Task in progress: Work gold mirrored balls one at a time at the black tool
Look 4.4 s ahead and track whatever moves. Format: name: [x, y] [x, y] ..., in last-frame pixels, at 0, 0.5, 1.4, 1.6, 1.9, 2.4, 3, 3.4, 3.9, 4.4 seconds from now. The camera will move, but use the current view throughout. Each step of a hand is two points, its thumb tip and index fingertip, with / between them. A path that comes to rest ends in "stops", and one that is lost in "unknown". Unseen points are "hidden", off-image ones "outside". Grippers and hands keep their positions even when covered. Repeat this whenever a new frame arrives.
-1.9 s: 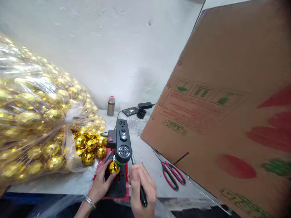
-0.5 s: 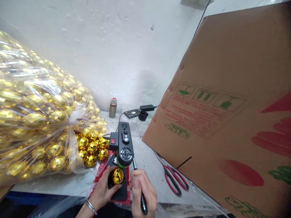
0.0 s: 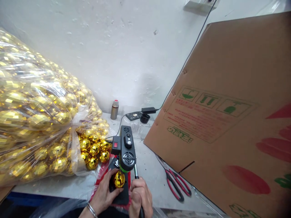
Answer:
gold mirrored ball: [119, 180] [119, 180] [119, 179] [119, 179] [119, 179] [119, 178] [119, 179] [119, 179] [114, 205] hidden
black-handled drill press lever: [140, 203] [139, 202] [139, 202] [139, 203] [139, 203] [146, 197] [133, 203] [137, 204] [145, 197] [143, 199]
left hand: [120, 186]/[118, 172] [120, 187]/[118, 171] [120, 187]/[118, 171] [120, 186]/[118, 171] [119, 186]/[118, 171] [119, 186]/[118, 171] [119, 186]/[118, 171] [119, 186]/[117, 171] [113, 213]/[113, 194] [101, 162]/[108, 154]
right hand: [138, 191]/[128, 198] [138, 191]/[128, 199] [138, 191]/[128, 198] [139, 191]/[129, 199] [139, 191]/[129, 200] [140, 180]/[132, 189] [133, 196]/[125, 199] [137, 196]/[128, 199] [140, 178]/[133, 193] [138, 181]/[132, 193]

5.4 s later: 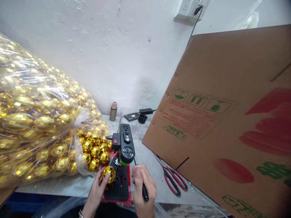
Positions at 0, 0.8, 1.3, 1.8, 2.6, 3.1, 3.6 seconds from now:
gold mirrored ball: [109, 174] [118, 174] [117, 176] [116, 174] [119, 177] stops
black-handled drill press lever: [143, 187] [143, 188] [144, 187] [145, 186] [141, 192] [139, 192] [139, 192]
left hand: [108, 173]/[109, 169] [119, 179]/[115, 167] [119, 183]/[116, 168] [116, 176]/[114, 167] [120, 184]/[119, 169] stops
right hand: [138, 170]/[132, 182] [138, 172]/[133, 182] [139, 171]/[133, 182] [138, 171]/[132, 181] [138, 177]/[130, 190] [138, 184]/[130, 191] [138, 183]/[130, 193]

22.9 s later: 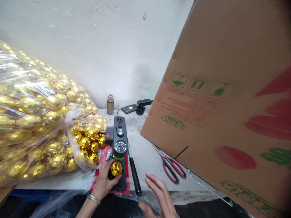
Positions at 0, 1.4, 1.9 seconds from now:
black-handled drill press lever: [135, 177] [132, 184] [132, 187]
right hand: [137, 202]/[140, 180] [130, 175]/[123, 183] [130, 177]/[123, 182]

